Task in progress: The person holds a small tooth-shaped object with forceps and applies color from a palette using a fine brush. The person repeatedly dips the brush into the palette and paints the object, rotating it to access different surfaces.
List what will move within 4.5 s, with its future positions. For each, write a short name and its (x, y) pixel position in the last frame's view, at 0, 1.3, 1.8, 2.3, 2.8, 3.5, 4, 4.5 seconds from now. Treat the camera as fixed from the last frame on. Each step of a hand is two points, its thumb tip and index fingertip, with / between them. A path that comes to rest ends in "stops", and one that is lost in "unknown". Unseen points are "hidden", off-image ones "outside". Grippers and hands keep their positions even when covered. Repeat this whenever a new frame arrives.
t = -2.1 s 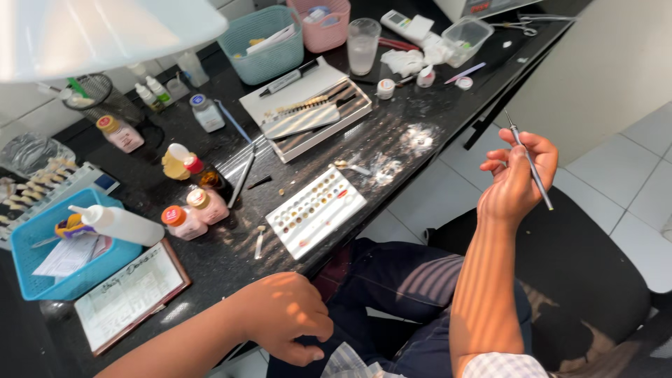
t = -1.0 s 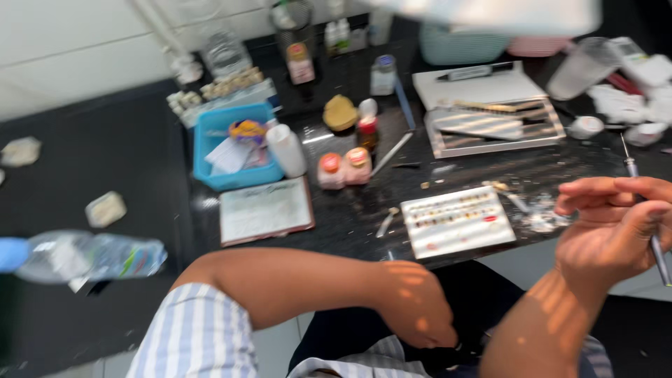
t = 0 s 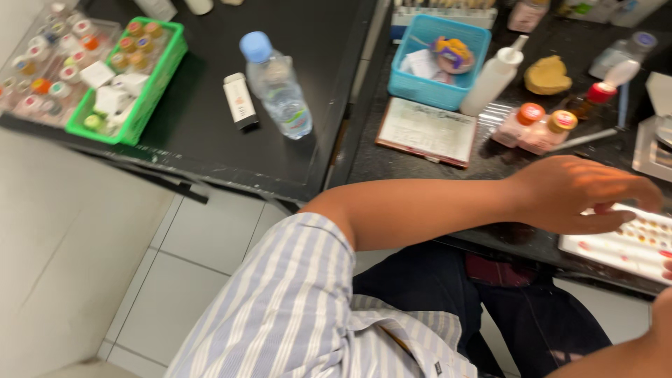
crumpled white tissue: outside outside outside outside outside outside outside (662, 200)
left hand: (635, 222)/(663, 202) (595, 222)/(611, 217) (563, 331)/(551, 304) (576, 265)/(580, 261) (579, 252)/(594, 243) (590, 255)/(590, 248) (594, 262)/(608, 256) (582, 259)/(595, 256)

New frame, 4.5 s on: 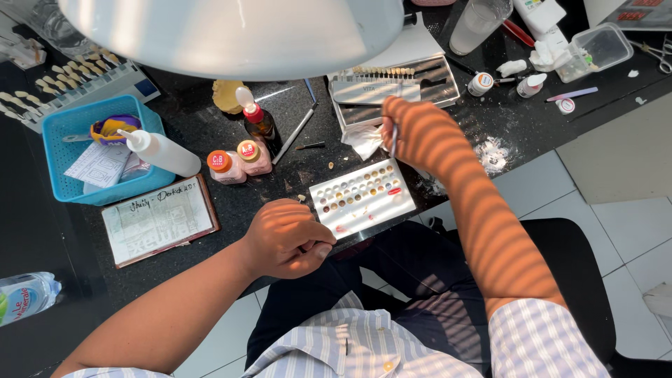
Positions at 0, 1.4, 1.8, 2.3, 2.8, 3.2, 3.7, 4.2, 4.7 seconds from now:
fine dark-handled brush: (395, 134) (414, 175) (414, 175) (443, 157) (460, 136) (473, 141) (581, 161) (508, 153) (425, 195)
left hand: (325, 245)/(326, 242) (334, 226)/(323, 206) (321, 209)/(316, 203) (296, 205)/(299, 191) (300, 207)/(302, 194) (304, 207)/(307, 198) (310, 214)/(308, 204) (331, 227)/(320, 194) (332, 247)/(328, 172)
right hand: (387, 104)/(388, 113) (387, 178)/(394, 174) (384, 178)/(391, 174) (420, 154)/(422, 151) (436, 127)/(441, 128) (453, 130)/(460, 128) (599, 163)/(574, 170) (484, 139)/(483, 141) (410, 179)/(410, 176)

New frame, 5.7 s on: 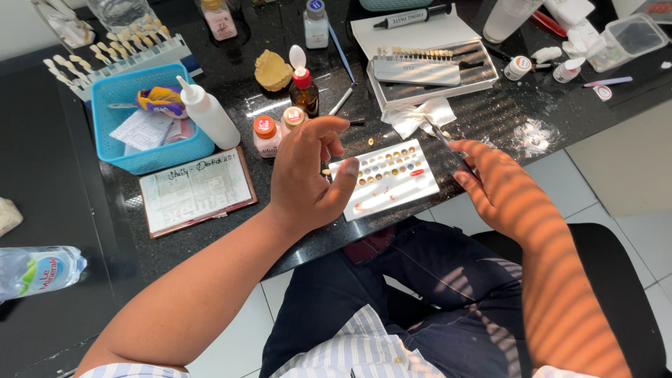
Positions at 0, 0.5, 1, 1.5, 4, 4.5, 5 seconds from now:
fine dark-handled brush: (452, 150) (458, 153) (432, 150) (423, 146) stops
left hand: (355, 160)/(345, 127) (336, 160)/(331, 135) (340, 171)/(333, 147) (344, 175)/(341, 157) (363, 137)/(368, 117) (351, 149)/(350, 145) (362, 131)/(355, 130)
right hand: (462, 172)/(454, 149) (464, 163)/(460, 146) (444, 161)/(445, 152) (434, 160)/(438, 154) unknown

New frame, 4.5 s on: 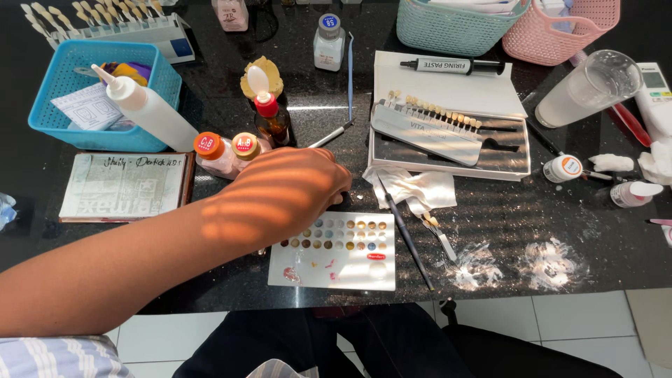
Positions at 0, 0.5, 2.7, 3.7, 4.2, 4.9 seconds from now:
small tooth crown: hidden hidden (323, 190) (299, 221) (283, 253) (275, 273)
metal locking forceps: hidden hidden hidden (343, 309) (302, 321) (298, 319)
left hand: (319, 204)/(322, 198) (335, 190)/(328, 185) (305, 197)/(313, 185) (274, 225)/(292, 217) (251, 256)/(274, 251) (242, 276)/(266, 266)

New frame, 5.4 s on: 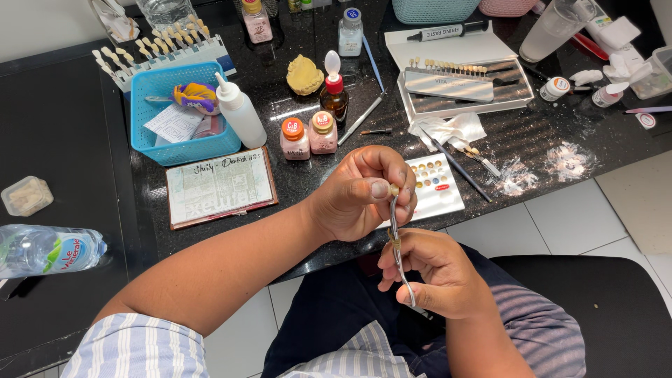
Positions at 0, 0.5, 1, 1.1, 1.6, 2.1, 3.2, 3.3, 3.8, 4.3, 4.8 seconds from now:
small tooth crown: (394, 190) (395, 197) (396, 199) (396, 199) (396, 205) (402, 214) (402, 219) (403, 220) (403, 224) (401, 223) (397, 222)
metal locking forceps: (396, 244) (394, 248) (393, 250) (393, 250) (393, 255) (397, 268) (403, 273) (404, 274) (405, 277) (404, 275) (403, 270)
left hand: (381, 188)/(392, 181) (382, 193)/(392, 187) (383, 193)/(393, 188) (384, 195)/(393, 190) (382, 202)/(395, 194) (386, 212)/(393, 207) (386, 217)/(390, 212) stops
right hand: (405, 296)/(389, 268) (397, 298)/(381, 265) (392, 296)/(386, 278) (391, 298)/(385, 279) (394, 304)/(383, 271) (405, 322)/(388, 278) (424, 333)/(390, 282) (426, 333)/(391, 285) (429, 333)/(393, 290) stops

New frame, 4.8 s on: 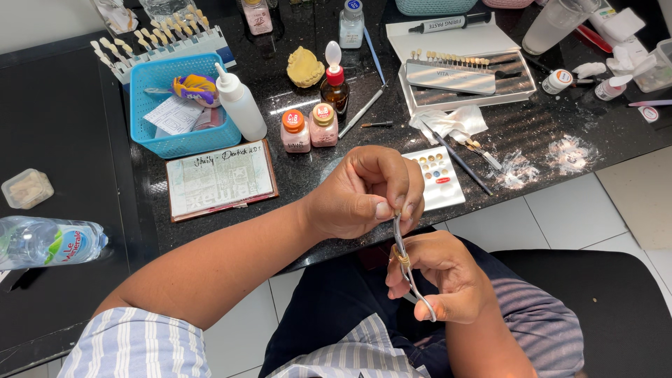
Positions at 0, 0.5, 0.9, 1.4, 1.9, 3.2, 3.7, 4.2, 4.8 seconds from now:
small tooth crown: (398, 212) hidden hidden hidden (457, 163) (428, 149) (420, 131) (435, 134) (423, 144)
metal locking forceps: (403, 261) (398, 258) (393, 249) (388, 229) (426, 210) (407, 191) (404, 179) (417, 183) (411, 192)
left hand: (386, 212)/(388, 204) (387, 211)/(388, 204) (385, 199)/(386, 195) (387, 186)/(389, 186) (436, 203)/(460, 178) (404, 169)/(412, 210) (400, 158)/(408, 199) (406, 168)/(423, 197) (420, 184)/(420, 197)
right hand: (427, 318)/(398, 281) (402, 307)/(392, 278) (389, 290)/(386, 264) (377, 265)/(385, 241) (401, 237)/(416, 218) (505, 192)/(513, 181) (425, 229)/(430, 217) (417, 231)/(423, 220) (407, 228)/(416, 226)

